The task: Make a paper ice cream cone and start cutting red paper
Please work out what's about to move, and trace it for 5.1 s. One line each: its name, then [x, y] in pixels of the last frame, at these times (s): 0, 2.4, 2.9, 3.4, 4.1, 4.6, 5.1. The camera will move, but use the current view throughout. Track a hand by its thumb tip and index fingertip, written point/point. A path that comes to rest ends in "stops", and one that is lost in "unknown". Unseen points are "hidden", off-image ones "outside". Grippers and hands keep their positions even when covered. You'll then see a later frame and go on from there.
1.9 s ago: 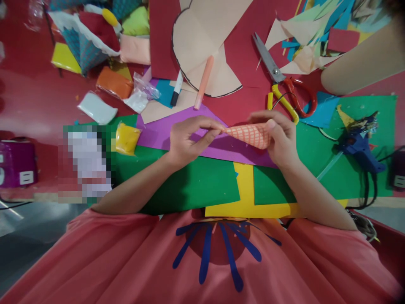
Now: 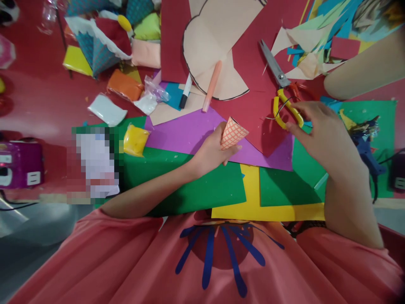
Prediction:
orange grid-patterned paper cone: [232, 134] [237, 142] stops
scissors with red and yellow handles: [286, 86] [283, 173] [283, 173] [285, 174] stops
left hand: [241, 147]/[235, 135] [240, 135]/[240, 149] [241, 135]/[240, 147] [240, 135]/[239, 146] [245, 135]/[238, 144] [246, 136]/[239, 145] [247, 138]/[240, 145]
right hand: [287, 124]/[286, 106] [286, 185]/[276, 183] [285, 184]/[272, 181] [285, 183]/[270, 178] [283, 184]/[270, 177] unknown

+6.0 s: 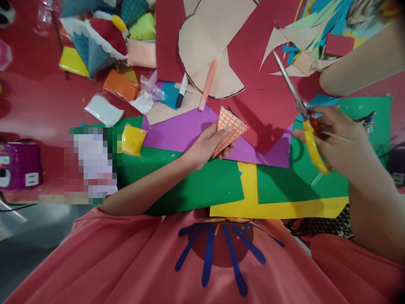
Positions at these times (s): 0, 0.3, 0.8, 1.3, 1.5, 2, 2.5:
orange grid-patterned paper cone: [229, 129] [229, 128] [233, 135] [229, 132] [231, 131] [245, 125] [250, 120]
scissors with red and yellow handles: [291, 108] [293, 92] stops
left hand: [234, 124]/[231, 133] [235, 125]/[234, 132] [240, 139]/[234, 138] [243, 141]/[233, 148] [246, 139]/[238, 146] [241, 137]/[239, 123] [231, 134]/[232, 128]

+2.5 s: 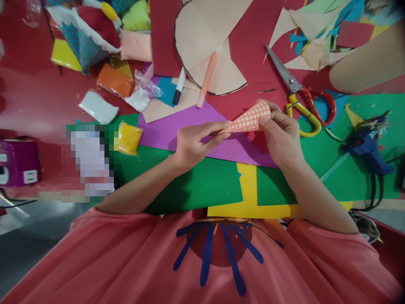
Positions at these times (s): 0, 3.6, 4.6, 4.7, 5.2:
orange grid-patterned paper cone: [251, 119] [190, 105] stops
beige tissue roll: [368, 63] [245, 129] [282, 124] [279, 128] [280, 128]
beige tissue sheet: hidden [188, 143] [207, 147] [205, 147] [210, 151]
left hand: [230, 134]/[231, 128] [161, 98]/[213, 121] [206, 121]/[200, 129] [206, 121]/[202, 130] [214, 124]/[208, 135]
right hand: [259, 117]/[255, 127] [245, 136]/[253, 102] [279, 129]/[272, 112] [277, 136]/[269, 114] [270, 131]/[271, 111]

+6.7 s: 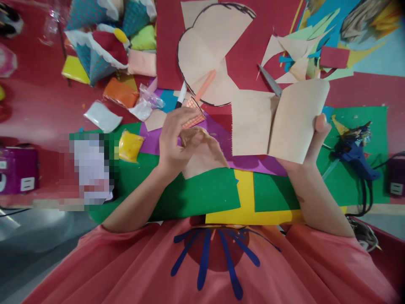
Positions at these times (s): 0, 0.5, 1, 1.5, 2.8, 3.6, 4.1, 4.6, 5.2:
beige tissue roll: [299, 122] [286, 136] [265, 150] [269, 148] [261, 163] [261, 160] [265, 152] [285, 138] [260, 158]
beige tissue sheet: [204, 155] [198, 177] stops
beige tissue sheet: [251, 122] [251, 149] [212, 170] [219, 169] [217, 162] [215, 161] [219, 161] [216, 151] [207, 169]
beige tissue sheet: hidden hidden hidden hidden hidden [242, 147] [248, 137] [263, 136] [235, 164]
left hand: [204, 134]/[201, 116] [215, 157]/[220, 123] [221, 150]/[211, 151] [223, 150]/[206, 162] [236, 139]/[218, 151] [225, 134]/[221, 145] [233, 148]/[227, 153] [227, 137]/[222, 118] [230, 146]/[235, 144]
right hand: [315, 112]/[304, 113] [315, 114]/[288, 115] [286, 124]/[251, 136] [279, 121]/[256, 126] [279, 135]/[253, 136] [289, 136]/[259, 129] [287, 123]/[264, 122] [316, 100]/[276, 115] [267, 119]/[240, 133]

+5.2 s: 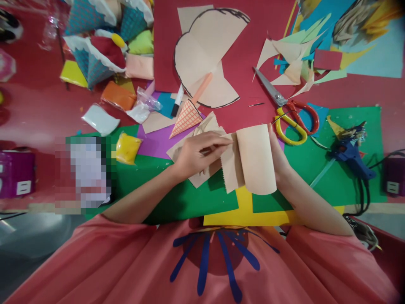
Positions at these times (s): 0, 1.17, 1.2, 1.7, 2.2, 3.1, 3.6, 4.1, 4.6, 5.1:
beige tissue roll: [257, 159] [263, 158] [261, 159] [252, 161] [261, 154] [329, 113] [339, 94] [352, 68] stops
beige tissue sheet: [232, 165] [222, 158] [222, 158] [220, 163] [223, 157] [225, 154] [224, 154] [224, 149] [239, 142] [231, 142]
left hand: [227, 147]/[232, 145] [224, 137]/[214, 144] [225, 138]/[217, 144] [227, 139]/[226, 144] [225, 148]/[218, 152] [223, 147]/[220, 144] [222, 145]/[225, 134] [219, 138]/[216, 139] [216, 135]/[213, 131] [213, 128]/[213, 128]
right hand: [262, 120]/[236, 135] [276, 131]/[251, 137] [273, 135]/[249, 138] [262, 140]/[244, 133] [274, 129]/[251, 129] [360, 109]/[336, 102] unknown

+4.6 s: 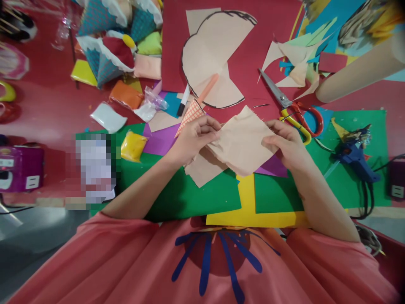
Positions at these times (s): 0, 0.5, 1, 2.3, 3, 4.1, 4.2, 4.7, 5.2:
beige tissue sheet: [244, 142] [235, 141] [240, 139] [240, 161] [238, 162] [230, 144] stops
left hand: [221, 134]/[218, 131] [218, 128]/[217, 127] [221, 147]/[235, 144] [232, 153]/[222, 160] [230, 151]/[215, 161] [236, 148]/[231, 134] [235, 147]/[229, 134] [226, 142]/[227, 133] [228, 141]/[227, 131]
right hand: [258, 137]/[258, 128] [257, 133]/[259, 118] [232, 168]/[225, 167] [246, 148]/[247, 153] [243, 155]/[246, 156] [249, 145]/[255, 149] [249, 147]/[254, 151] [245, 149]/[252, 150] [244, 151]/[254, 144]

